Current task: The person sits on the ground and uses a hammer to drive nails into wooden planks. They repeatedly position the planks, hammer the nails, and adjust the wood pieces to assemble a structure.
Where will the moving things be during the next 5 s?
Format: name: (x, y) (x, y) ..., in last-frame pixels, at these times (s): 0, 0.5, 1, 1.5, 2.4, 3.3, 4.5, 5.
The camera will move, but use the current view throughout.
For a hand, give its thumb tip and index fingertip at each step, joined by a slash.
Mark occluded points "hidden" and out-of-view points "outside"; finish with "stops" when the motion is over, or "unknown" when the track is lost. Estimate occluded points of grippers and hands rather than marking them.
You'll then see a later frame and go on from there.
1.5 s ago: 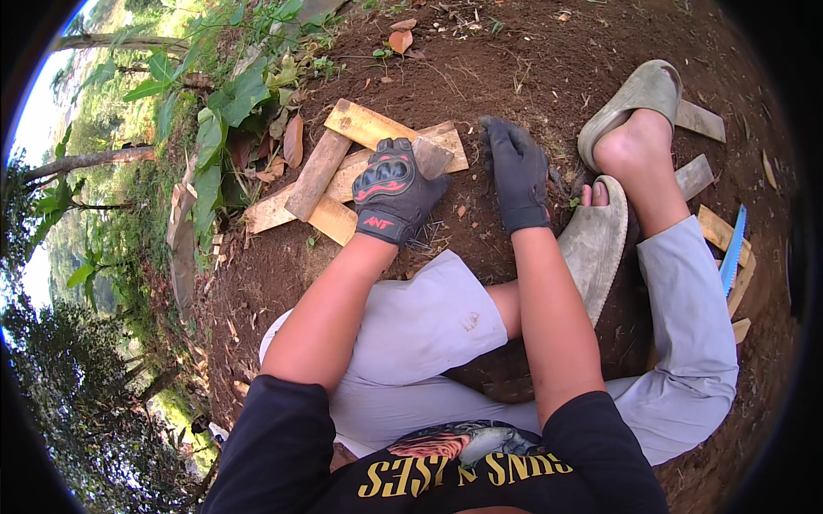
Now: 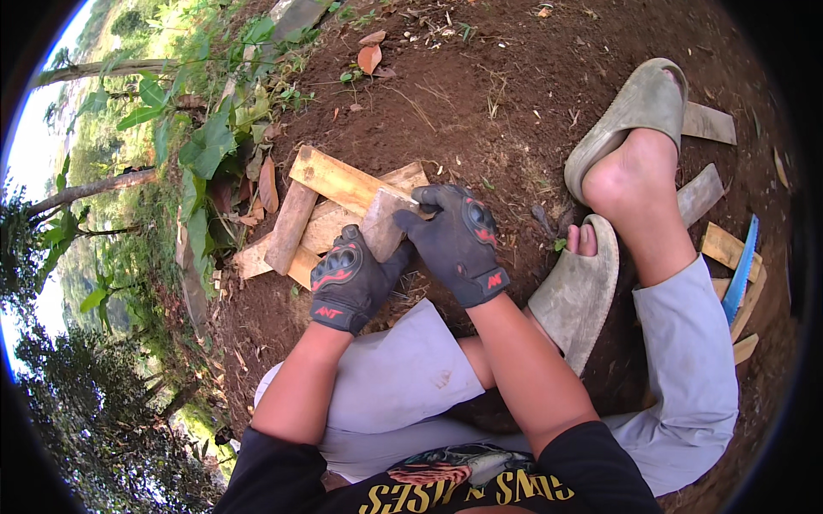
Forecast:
short grey-brown wooden plank: (382, 226) (381, 227) (388, 230) (401, 228) (398, 215) (398, 205) (393, 210) (393, 210)
left hand: (411, 251)/(361, 245) (408, 251)/(362, 244) (414, 266)/(361, 244) (403, 277)/(363, 242) (417, 234)/(374, 219) (419, 222)/(375, 206) (393, 222)/(359, 195) (464, 264)/(451, 236)
right hand: (404, 218)/(422, 200) (402, 217)/(423, 198) (408, 213)/(428, 195) (424, 205)/(445, 185) (447, 176)/(444, 187) (445, 276)/(451, 268) (434, 254)/(445, 244) (460, 267)/(484, 270)

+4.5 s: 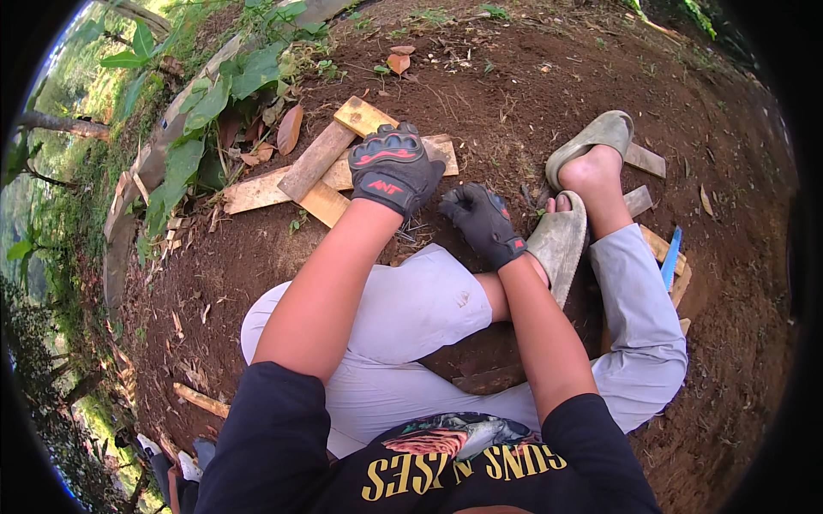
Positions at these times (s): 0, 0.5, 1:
small metal nail: hidden (490, 198) (467, 184)
left hand: (434, 163)/(404, 141) (497, 190)/(478, 180) (468, 151)/(461, 161)
right hand: (446, 206)/(451, 204) (483, 203)/(493, 214) (660, 240)/(662, 232)

